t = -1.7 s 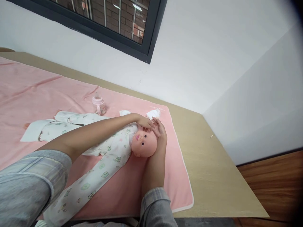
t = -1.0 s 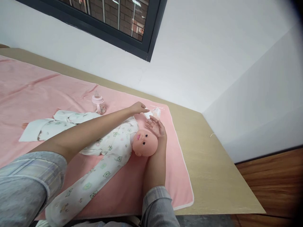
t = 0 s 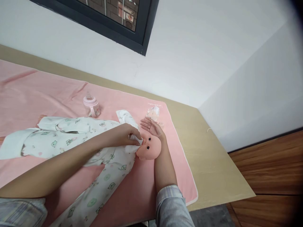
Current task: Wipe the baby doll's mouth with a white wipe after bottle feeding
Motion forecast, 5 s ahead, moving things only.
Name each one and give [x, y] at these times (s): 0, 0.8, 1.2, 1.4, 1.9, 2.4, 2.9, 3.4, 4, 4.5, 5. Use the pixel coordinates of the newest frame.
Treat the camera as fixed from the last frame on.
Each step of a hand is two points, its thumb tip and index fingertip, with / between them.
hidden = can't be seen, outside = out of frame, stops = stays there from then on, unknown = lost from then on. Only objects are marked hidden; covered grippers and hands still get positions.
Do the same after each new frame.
left hand: [139, 143]/[140, 144] [136, 142]/[139, 144] [136, 140]/[138, 140] [136, 138]/[139, 140] [137, 136]/[141, 138] [136, 133]/[142, 136] [138, 138]/[144, 141] [137, 137]/[143, 140] [139, 142]/[143, 143] [139, 141]/[140, 144] [138, 138]/[140, 139]

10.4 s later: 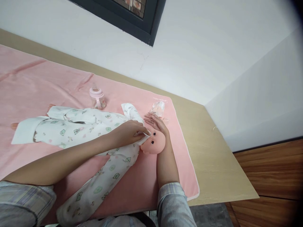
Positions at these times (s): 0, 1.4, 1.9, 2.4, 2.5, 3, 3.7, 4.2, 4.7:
white wipe: [145, 137] [139, 115] [162, 110] [158, 107] stops
baby bottle with pink handles: [98, 98] [98, 98] [98, 98] [98, 98] [98, 98] [98, 98] [97, 95] [122, 98] [132, 110]
clear bottle cap: hidden hidden hidden hidden hidden hidden [167, 120] [168, 103] [146, 103]
left hand: [143, 134]/[148, 137] [134, 110]/[138, 109] [104, 84]/[108, 82] [96, 80]/[99, 77] [95, 80]/[96, 76] [94, 97]/[88, 77] [106, 98]/[98, 88] [127, 107]/[128, 90] [137, 118]/[140, 99]
right hand: [152, 115]/[149, 113] [144, 117]/[140, 119] [164, 111]/[164, 108] [160, 112]/[162, 106] [163, 112]/[164, 108] [169, 116]/[170, 113] [163, 123]/[170, 116] [163, 107]/[170, 97] [136, 114]/[147, 91]

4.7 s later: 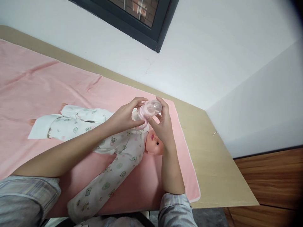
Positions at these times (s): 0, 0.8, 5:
baby bottle with pink handles: [143, 112] [175, 112] [174, 121]
clear bottle cap: [155, 107] [184, 107] [181, 116]
left hand: [145, 120]/[148, 102] [148, 126]/[155, 122] unknown
right hand: [146, 116]/[156, 96] [173, 110]/[189, 101] [183, 129]/[183, 130]

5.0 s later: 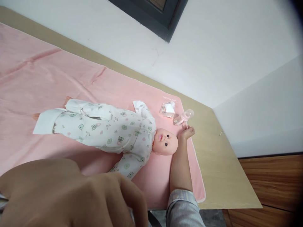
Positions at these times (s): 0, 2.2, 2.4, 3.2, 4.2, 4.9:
baby bottle with pink handles: [181, 119] [181, 119] [181, 118] [185, 117] [149, 108] [117, 89]
clear bottle cap: [189, 114] [189, 114] [189, 114] [192, 114] [173, 104] [182, 119]
right hand: [190, 128]/[190, 128] [186, 117]/[195, 116] [183, 116]/[193, 115] [186, 115]/[193, 114] [160, 112]/[168, 100] [177, 119]/[184, 117]

